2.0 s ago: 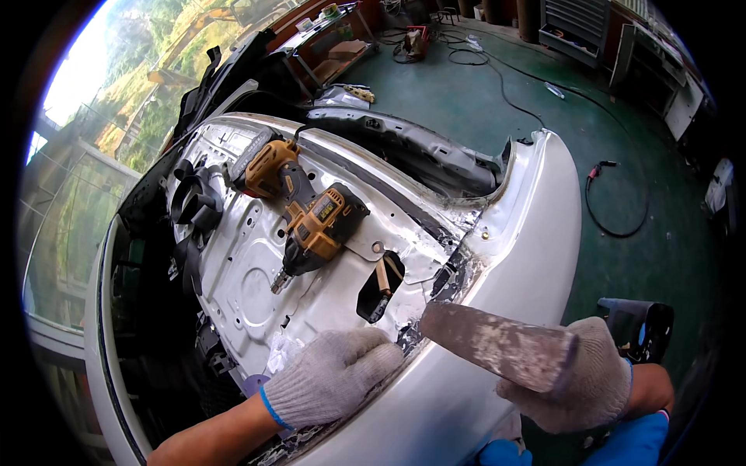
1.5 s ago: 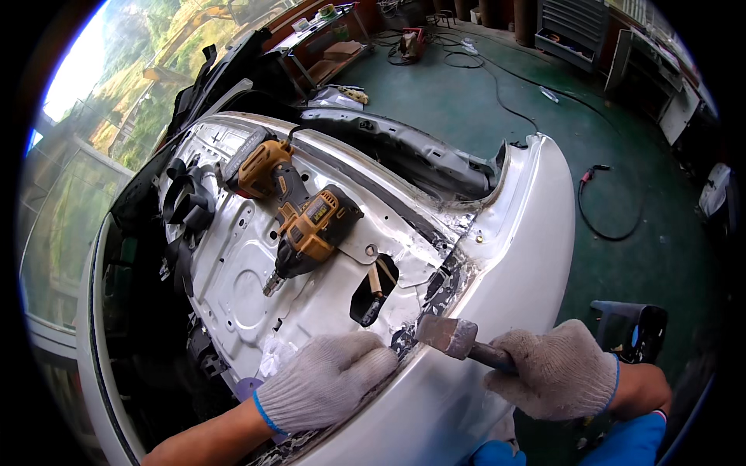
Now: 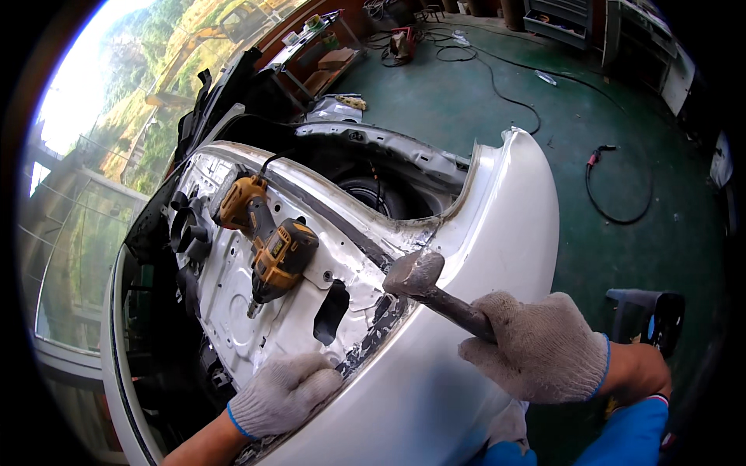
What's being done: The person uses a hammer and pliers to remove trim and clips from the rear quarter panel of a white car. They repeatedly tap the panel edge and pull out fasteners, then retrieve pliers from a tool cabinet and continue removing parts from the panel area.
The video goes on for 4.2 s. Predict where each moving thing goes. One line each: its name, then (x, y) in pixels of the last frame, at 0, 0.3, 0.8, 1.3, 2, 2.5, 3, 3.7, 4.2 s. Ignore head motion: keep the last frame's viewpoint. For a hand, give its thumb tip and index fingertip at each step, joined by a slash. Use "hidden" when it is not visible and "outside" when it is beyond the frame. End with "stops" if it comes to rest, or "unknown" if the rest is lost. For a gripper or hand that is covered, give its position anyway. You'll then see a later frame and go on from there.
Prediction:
steel cross-peen hammer: (457, 311) (465, 309) (460, 311) (580, 287) (630, 344) (548, 220) (506, 253) (490, 245) (528, 136)
left hand: (335, 376)/(332, 380) (334, 378)/(334, 386) (335, 380)/(330, 389) (346, 375)/(330, 343) (412, 317)/(385, 306) (382, 331)/(357, 344) (396, 332)/(365, 344) (395, 327)/(366, 345) (368, 278)/(320, 270)
right hand: (463, 347)/(489, 326) (468, 344)/(493, 320) (474, 338)/(491, 318) (573, 324)/(574, 317) (625, 375)/(626, 360) (565, 259)/(550, 238) (524, 272)/(507, 250) (520, 266)/(515, 243) (552, 162)/(549, 159)

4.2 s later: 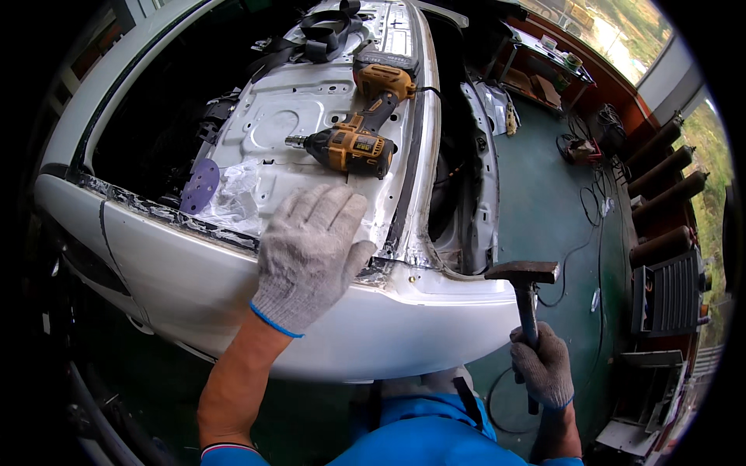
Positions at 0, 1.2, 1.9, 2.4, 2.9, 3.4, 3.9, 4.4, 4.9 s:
steel cross-peen hammer: (528, 319) (520, 244) (555, 254) (503, 227) (499, 231) (475, 242) (479, 234) (466, 233) (462, 229)
left hand: (370, 241)/(359, 201) (392, 318)/(341, 314) (425, 294)/(401, 280) (392, 323)/(350, 324) (430, 344)/(380, 360) (388, 284)/(345, 282) (391, 272)/(335, 262) (396, 260)/(335, 239) (399, 254)/(334, 238)
right hand: (513, 346)/(516, 341) (519, 259)/(516, 264) (553, 278)/(545, 275) (514, 249)/(508, 244) (506, 250)/(505, 247) (482, 258)/(471, 250) (488, 243)/(469, 239) (479, 243)/(462, 228) (466, 237)/(457, 222)

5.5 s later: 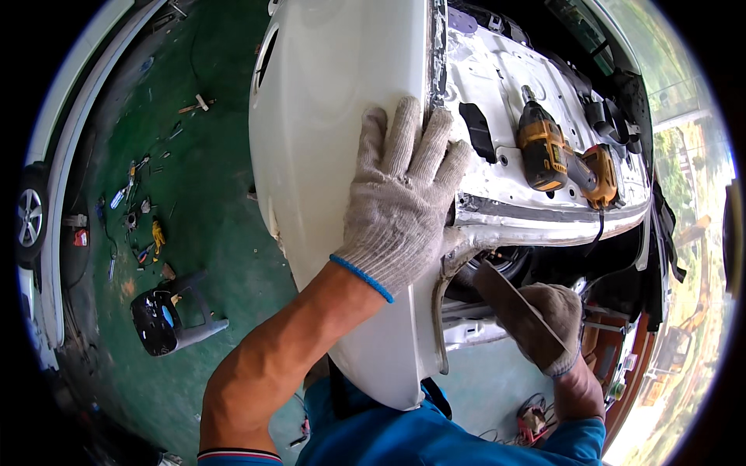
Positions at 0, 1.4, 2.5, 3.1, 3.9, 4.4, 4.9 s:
steel cross-peen hammer: (530, 320) (470, 305) (456, 303) (448, 309) (440, 361) (440, 359) (427, 354)
left hand: (453, 233)/(463, 149) (442, 234)/(460, 152) (441, 214)/(441, 137) (443, 213)/(432, 139) (451, 177)/(445, 122) (439, 170)/(441, 126) (445, 178)/(445, 132)
right hand: (495, 329)/(510, 302) (476, 315)/(480, 301) (452, 328)/(468, 314) (453, 315)/(469, 310) (431, 354)/(437, 336) (424, 356)/(430, 332) (421, 351)/(427, 331)

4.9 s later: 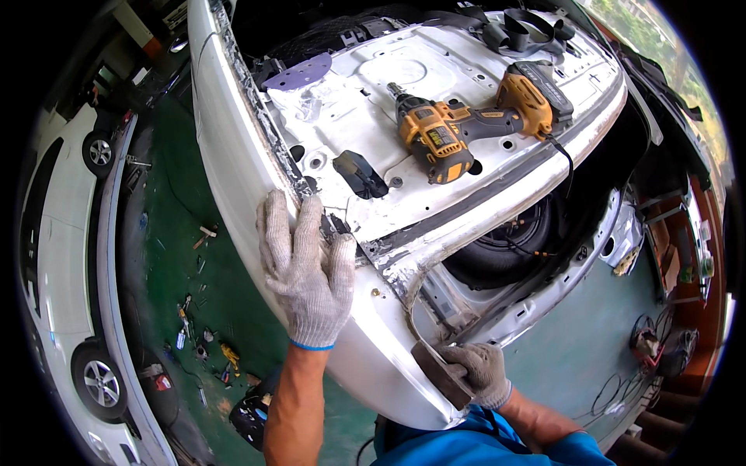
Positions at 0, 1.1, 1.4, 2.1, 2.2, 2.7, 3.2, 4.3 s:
steel cross-peen hammer: (451, 372) (423, 328) (430, 353) (422, 329) (420, 335) (418, 348) (421, 371) (414, 330)
left hand: (347, 239)/(323, 203) (373, 242)/(353, 207) (369, 243)/(350, 206) (369, 243)/(349, 206) (366, 244)/(348, 208) (361, 245)/(347, 208) stops
right hand: (445, 371)/(441, 352) (427, 345)/(440, 328) (439, 372)/(441, 342) (427, 344)/(435, 331) (428, 355)/(436, 340) (428, 370)/(434, 344) (430, 383)/(429, 350) (419, 350)/(435, 337)

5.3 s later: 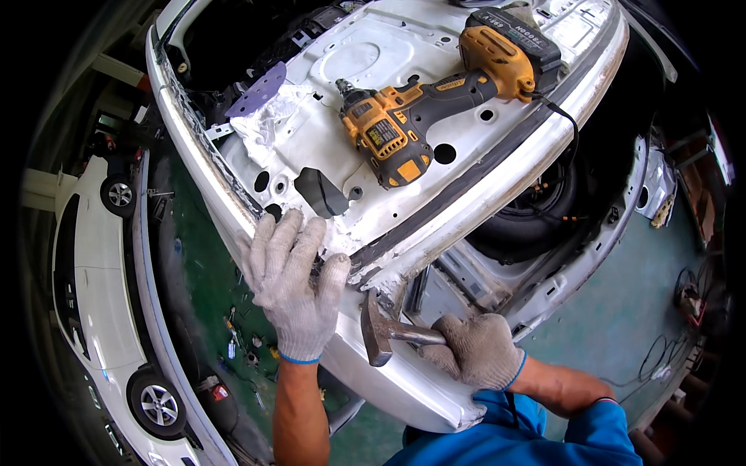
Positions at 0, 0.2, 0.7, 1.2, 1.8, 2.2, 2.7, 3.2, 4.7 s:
steel cross-peen hammer: (416, 334) (420, 373) (431, 332) (478, 323) (484, 320) (471, 318) (464, 326) (437, 320) (481, 370)
left hand: (342, 259)/(318, 227) (343, 257)/(319, 226) (346, 256)/(322, 225) (371, 277)/(327, 225) (369, 277)/(324, 227) (368, 277)/(323, 227) (351, 262)/(323, 221) (327, 253)/(319, 224) (289, 234)/(287, 211)
right hand: (420, 361)/(440, 338) (424, 381)/(438, 352) (436, 355)/(449, 339) (466, 342)/(472, 321) (463, 340)/(482, 324) (459, 339)/(471, 325) (458, 349)/(471, 325) (436, 348)/(455, 326) (478, 393)/(493, 369)

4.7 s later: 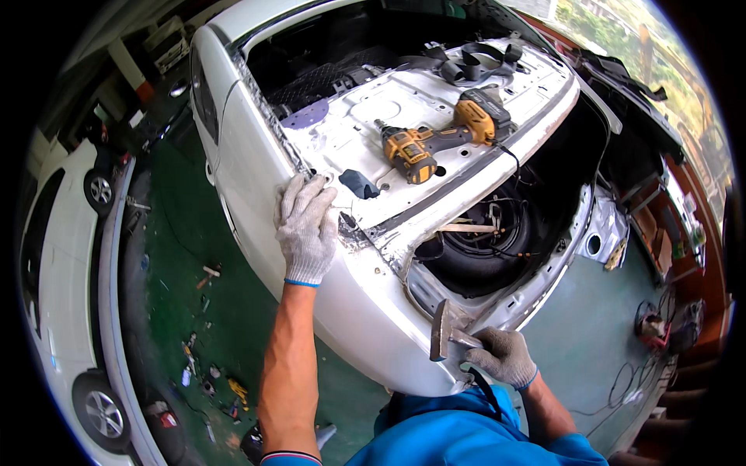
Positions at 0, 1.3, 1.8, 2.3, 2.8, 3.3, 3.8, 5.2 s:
steel cross-peen hammer: (465, 339) (507, 337) (513, 363) (512, 393) (508, 415) (521, 390) (512, 392) (514, 323)
left hand: (330, 210)/(333, 193) (391, 317)/(380, 293) (389, 317)/(376, 292) (382, 329)/(373, 303) (363, 316)/(355, 294) (312, 192)/(292, 166) (316, 221)/(303, 198) (282, 72)/(270, 74)
right hand: (467, 355)/(474, 342) (493, 347)/(493, 350) (499, 371)/(501, 379) (501, 404)/(503, 410) (500, 424)/(505, 426) (514, 398)/(515, 403) (506, 399)/(508, 404) (512, 338)/(516, 341)

